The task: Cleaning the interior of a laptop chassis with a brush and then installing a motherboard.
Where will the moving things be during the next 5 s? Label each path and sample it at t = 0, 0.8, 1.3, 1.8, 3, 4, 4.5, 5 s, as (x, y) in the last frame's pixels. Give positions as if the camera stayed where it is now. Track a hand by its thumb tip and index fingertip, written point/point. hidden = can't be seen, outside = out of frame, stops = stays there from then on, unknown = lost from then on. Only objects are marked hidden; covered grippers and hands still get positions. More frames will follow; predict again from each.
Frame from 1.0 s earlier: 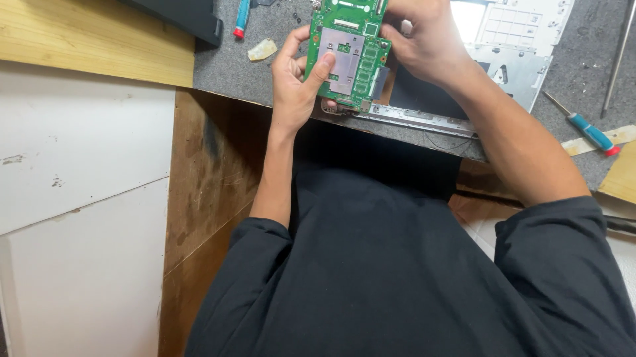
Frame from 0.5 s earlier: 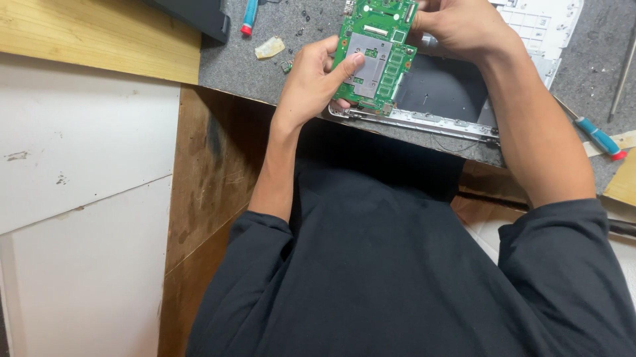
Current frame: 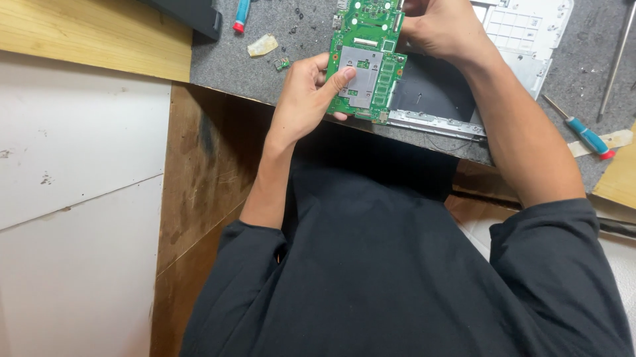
green laptop motherboard with silver shield: (368, 56) (363, 54) (369, 58) (366, 46) (361, 42) (369, 43) (372, 46) (374, 46)
left hand: (355, 70)/(359, 70) (351, 67)/(360, 66) (356, 70)/(364, 72) (355, 40)/(337, 20) (347, 73)/(328, 26) (370, 93)/(351, 50) (373, 95)/(352, 53) (379, 97)/(354, 53)
right hand: (373, 24)/(381, 13) (383, 33)/(389, 24) (390, 36)/(394, 31) (388, 22)/(419, 40) (374, 11)/(395, 16) (374, 18)/(397, 21) (376, 22)/(399, 21) (370, 26)/(385, 17)

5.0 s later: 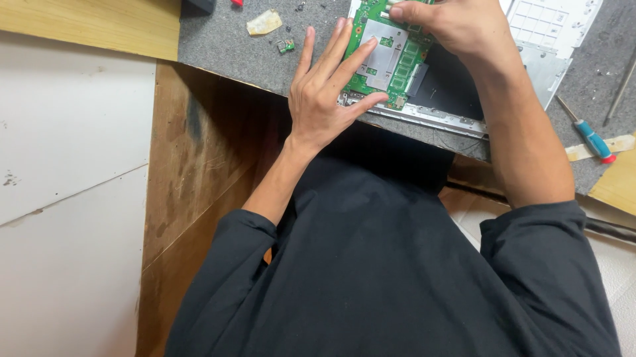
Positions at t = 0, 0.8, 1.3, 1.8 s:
left hand: (392, 91)/(371, 41) (397, 86)/(376, 26) (401, 77)/(381, 18) (400, 68)/(381, 12)
right hand: (388, 9)/(405, 1) (399, 5)/(418, 8) (398, 3)/(426, 14) (398, 7)/(411, 19)

